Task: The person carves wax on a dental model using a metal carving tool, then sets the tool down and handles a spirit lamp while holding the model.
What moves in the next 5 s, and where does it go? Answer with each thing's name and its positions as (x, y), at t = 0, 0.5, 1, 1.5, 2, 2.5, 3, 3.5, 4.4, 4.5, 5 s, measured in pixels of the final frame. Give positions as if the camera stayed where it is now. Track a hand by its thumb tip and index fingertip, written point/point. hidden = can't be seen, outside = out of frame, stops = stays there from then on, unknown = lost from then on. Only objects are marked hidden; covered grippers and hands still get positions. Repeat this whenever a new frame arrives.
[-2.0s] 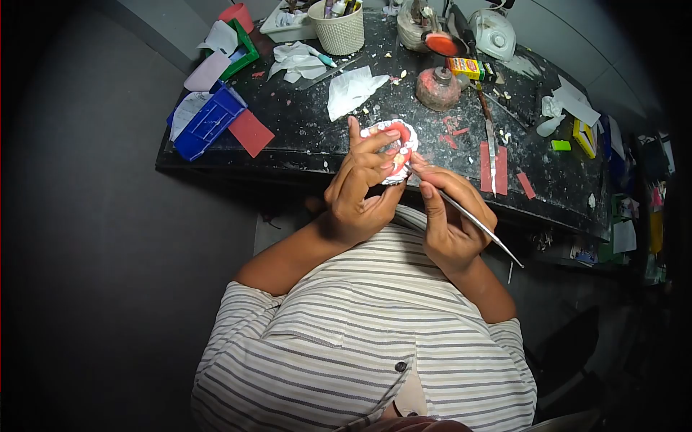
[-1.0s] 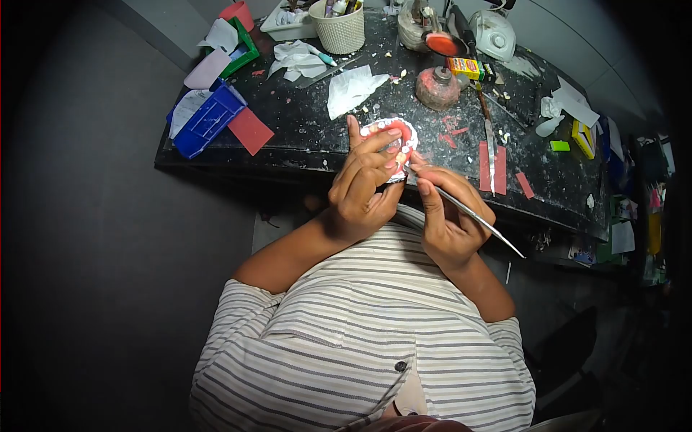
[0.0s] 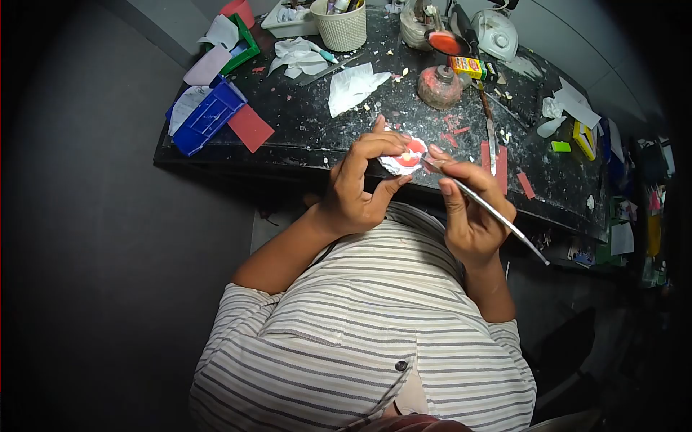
white dental model with pink wax: (403, 156) (404, 154) (401, 158) (402, 162) (401, 162) (400, 164) (400, 163) (394, 163) (395, 166) (396, 165) (378, 176)
thin metal wax carver: (484, 206) (458, 222) (476, 207) (469, 202) (470, 203) (473, 198) (486, 190) (460, 216) (455, 216) (454, 216) (471, 198)
left hand: (405, 177)/(398, 152) (405, 176)/(398, 156) (402, 181)/(400, 147) (399, 184)/(404, 147) (394, 184)/(404, 148) (399, 187)/(400, 147) (402, 184)/(402, 147) (399, 186)/(397, 146) (396, 185)/(396, 150) (393, 184)/(396, 151) (361, 171)/(391, 132)
right hand: (444, 178)/(445, 167) (420, 181)/(422, 167) (432, 178)/(434, 169) (428, 178)/(428, 168) (427, 181)/(426, 172) (429, 177)/(430, 168) (428, 176)/(431, 169) (420, 185)/(422, 168) (416, 185)/(415, 169) (415, 182)/(414, 168) (422, 178)/(425, 169)

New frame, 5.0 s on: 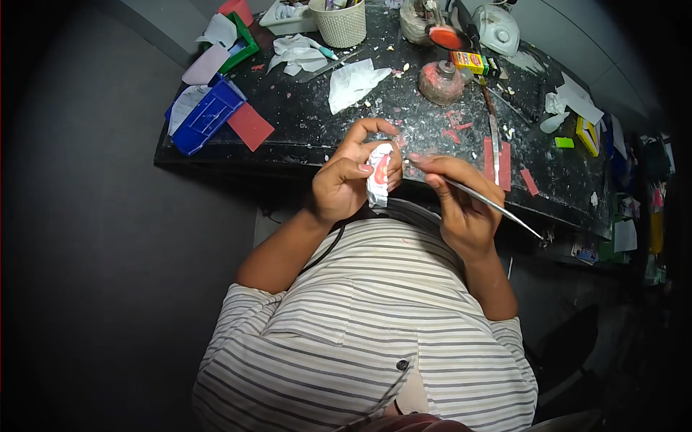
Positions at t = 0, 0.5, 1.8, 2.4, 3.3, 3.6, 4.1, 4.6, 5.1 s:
thin metal wax carver: (475, 195) (455, 200) (457, 192) (455, 194) (456, 184) (453, 199) (474, 196) (481, 187) (457, 207)
left hand: (362, 168)/(392, 128) (370, 157)/(385, 144) (373, 163)/(384, 146) (364, 154)/(382, 144) (363, 149)/(384, 141) (363, 143)/(388, 140) (363, 143)/(389, 140) (361, 121)/(402, 136) (362, 126)/(403, 152)
right hand: (424, 175)/(427, 166) (409, 176)/(408, 165) (409, 174)/(408, 163) (408, 174)/(405, 164) (410, 172)/(405, 163) (409, 177)/(404, 155) (438, 159)/(434, 139) (442, 162)/(443, 148) (420, 180)/(420, 167)

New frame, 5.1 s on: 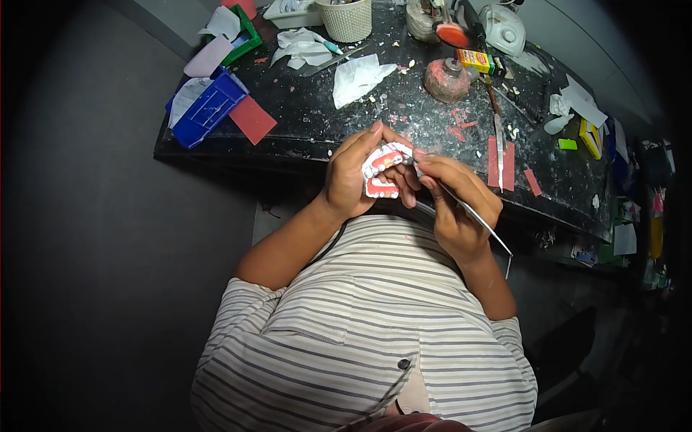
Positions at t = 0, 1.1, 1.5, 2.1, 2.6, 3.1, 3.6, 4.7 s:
thin metal wax carver: (463, 205) (451, 146) stops
flat-handled metal scalpel: (500, 152) (499, 141) (501, 150) (508, 153) (513, 167) (465, 195) (460, 197) (446, 206)
left hand: (368, 122)/(409, 149) (368, 121)/(400, 131) (372, 124)/(412, 140) (369, 126)/(412, 146) (377, 127)/(417, 150) (371, 130)/(415, 158) (369, 130)/(415, 162) (364, 133)/(404, 160)
right hand: (426, 177)/(427, 165) (486, 154)/(499, 162) (511, 171)/(516, 172) (525, 167)/(525, 165) (488, 166)/(491, 152) (430, 191)/(435, 172) (422, 189)/(427, 173) (419, 182)/(420, 172)

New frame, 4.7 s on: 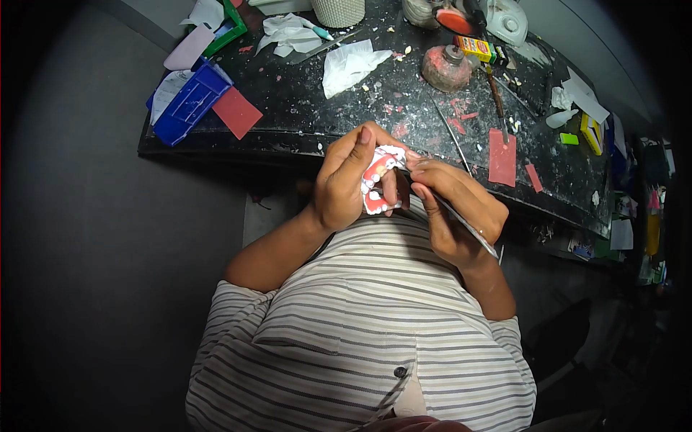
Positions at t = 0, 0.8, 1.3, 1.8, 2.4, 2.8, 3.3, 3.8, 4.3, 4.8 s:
white dental model with pink wax: (379, 176) (372, 175) (372, 179) (370, 180) (368, 180) (377, 159) (371, 174) (372, 175) (367, 167) (365, 166)
flat-handled metal scalpel: (452, 213) (446, 216) (466, 201) (453, 209) (448, 214) (502, 184) (464, 199) (463, 198) (468, 204) (449, 212)
left hand: (358, 127)/(402, 156) (342, 107)/(397, 163) (317, 108)/(393, 177) (305, 116)/(390, 178) (336, 108)/(389, 172) (352, 102)/(414, 131) (335, 116)/(405, 169) (338, 121)/(403, 173) (329, 105)/(405, 164) (318, 101)/(395, 164)
right hand: (420, 182)/(421, 172) (420, 182)/(420, 174) (429, 186)/(432, 173) (412, 188)/(415, 177) (411, 184)/(414, 172) (476, 170)/(466, 164) (426, 185)/(427, 174) (420, 187)/(423, 178) (428, 187)/(431, 178) (408, 191)/(414, 182)

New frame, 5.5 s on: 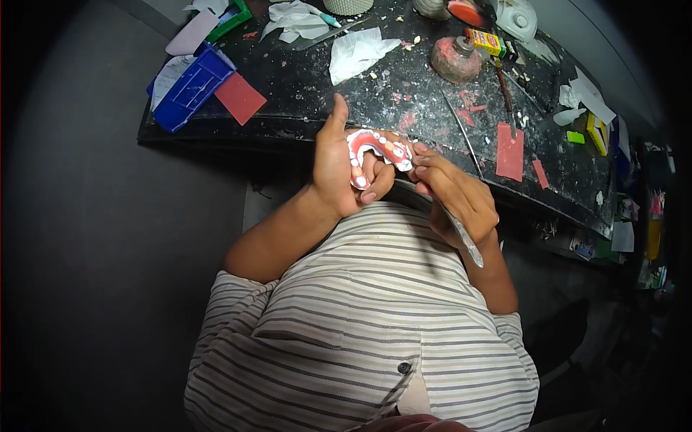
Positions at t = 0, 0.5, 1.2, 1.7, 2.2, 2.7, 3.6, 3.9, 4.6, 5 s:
white dental model with pink wax: (375, 151) (375, 151) (386, 157) (389, 156) (387, 155) (387, 155) (388, 156) (396, 155) stops
flat-handled metal scalpel: (450, 216) (460, 207) (492, 189) (478, 202) (474, 201) (496, 197) (470, 199) (470, 203) (470, 197) (465, 198)
left hand: (326, 95)/(405, 150) (323, 98)/(408, 147) (329, 99)/(424, 148) (319, 107)/(420, 132) (317, 104)/(419, 134) (325, 103)/(417, 137) (320, 110)/(418, 135) (336, 121)/(419, 137) (343, 135)/(413, 132) (346, 137)/(412, 132)
right hand: (422, 174)/(421, 164) (424, 172)/(425, 165) (461, 157)/(456, 146) (437, 175)/(443, 158) (436, 168)/(440, 158) (477, 159)/(473, 145) (433, 165)/(434, 154) (442, 164)/(442, 153) (433, 164)/(436, 155) (433, 163)/(434, 152)

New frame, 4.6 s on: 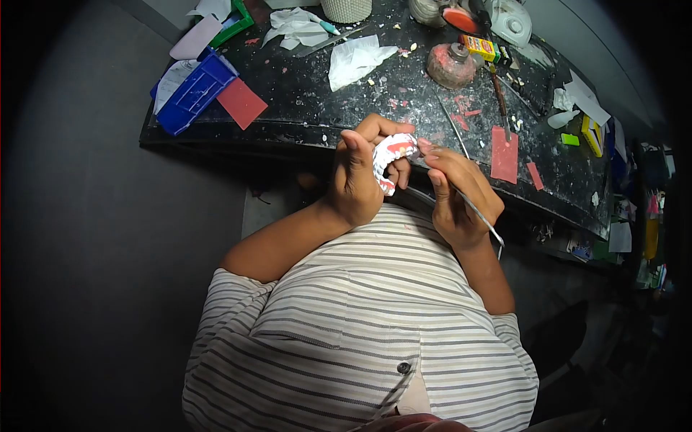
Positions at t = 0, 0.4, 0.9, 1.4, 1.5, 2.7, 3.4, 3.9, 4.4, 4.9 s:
white dental model with pink wax: (391, 157) (391, 156) (388, 156) (383, 154) (382, 155) (402, 150) (409, 150) (389, 150) (378, 149) (386, 144)
flat-handled metal scalpel: (464, 198) (460, 199) (451, 200) (450, 204) (449, 203) (477, 194) (487, 183) (511, 178) (514, 173) (462, 191)
left hand: (342, 137)/(409, 136) (344, 140)/(408, 136) (342, 138)/(404, 137) (319, 107)/(404, 139) (319, 107)/(404, 142) (386, 138)/(413, 123) (397, 168)/(419, 121) (336, 101)/(422, 125) (362, 107)/(420, 118) (362, 98)/(419, 118)
right hand: (428, 166)/(431, 157) (428, 166)/(428, 154) (422, 165)/(422, 155) (425, 167)/(424, 158) (425, 167)/(423, 158) (447, 170)/(445, 156) (463, 172)/(460, 153) (492, 182)/(482, 168) (494, 158)/(491, 145) (434, 160)/(436, 145)

